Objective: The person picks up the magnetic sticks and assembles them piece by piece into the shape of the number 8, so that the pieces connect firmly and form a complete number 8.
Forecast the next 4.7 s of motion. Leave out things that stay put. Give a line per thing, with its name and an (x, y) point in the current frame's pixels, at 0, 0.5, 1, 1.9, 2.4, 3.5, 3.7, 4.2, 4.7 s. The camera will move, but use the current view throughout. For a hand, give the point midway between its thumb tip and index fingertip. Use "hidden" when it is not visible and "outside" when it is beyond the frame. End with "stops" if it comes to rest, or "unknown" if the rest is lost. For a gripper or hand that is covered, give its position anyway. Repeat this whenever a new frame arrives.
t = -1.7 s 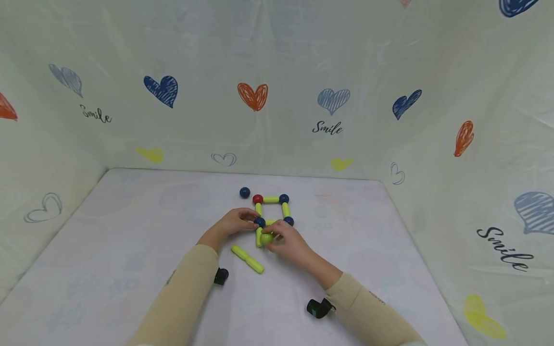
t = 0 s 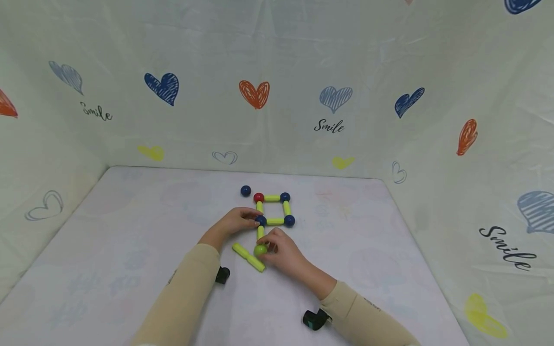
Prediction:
lime magnetic stick: (256, 263) (256, 263) (255, 262) (257, 267) (258, 267) (265, 269) (266, 269) (271, 263) (278, 255)
lime magnetic stick: (241, 250) (241, 250) (241, 250) (239, 258) (240, 261) (246, 267) stops
right hand: (254, 254) (252, 259) (252, 265) (248, 270) (251, 273) (256, 275) (257, 275) (261, 268) (268, 257)

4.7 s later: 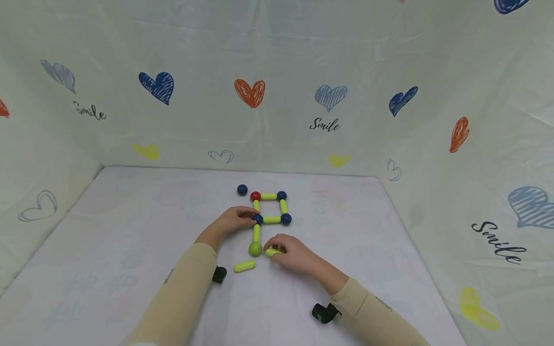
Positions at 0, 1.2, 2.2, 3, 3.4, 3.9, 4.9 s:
left hand: (254, 219) (255, 219) (256, 220) (240, 209) (229, 205) (219, 204) (213, 206)
right hand: (264, 256) (265, 252) (269, 250) (264, 212) (251, 199) (242, 192) (236, 192)

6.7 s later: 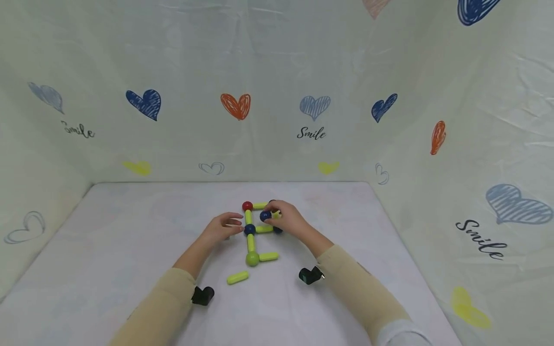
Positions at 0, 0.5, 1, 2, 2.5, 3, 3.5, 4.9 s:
blue magnetic ball: (266, 215) (272, 226) (278, 233) (283, 248) stops
right hand: (260, 218) (267, 228) (274, 236) (277, 250) (278, 254) (277, 255) (272, 259) (272, 257)

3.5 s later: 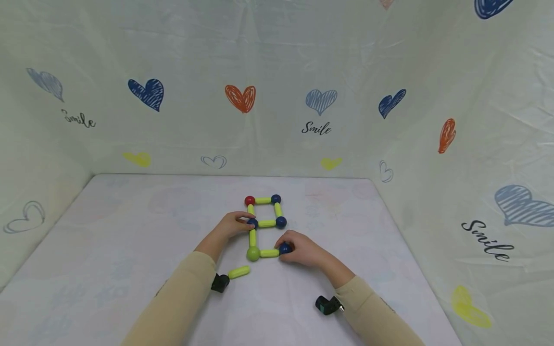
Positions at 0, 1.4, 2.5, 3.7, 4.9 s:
right hand: (274, 255) (274, 253) (264, 254) (238, 275) (247, 273)

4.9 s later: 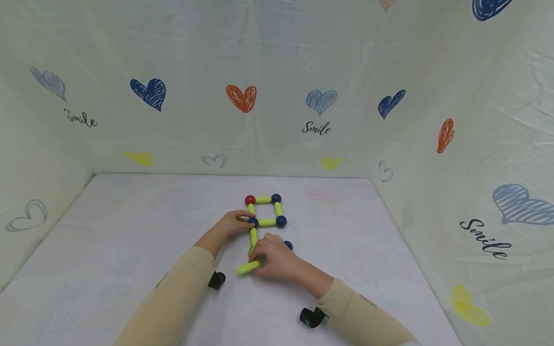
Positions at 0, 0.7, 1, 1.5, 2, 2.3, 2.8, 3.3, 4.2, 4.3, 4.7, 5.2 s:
lime magnetic stick: (248, 267) (274, 250) (280, 244) (290, 234) (289, 230) (288, 228) (285, 230) stops
right hand: (248, 271) (273, 255) (280, 248) (287, 236) (287, 229) (285, 227) (281, 228) stops

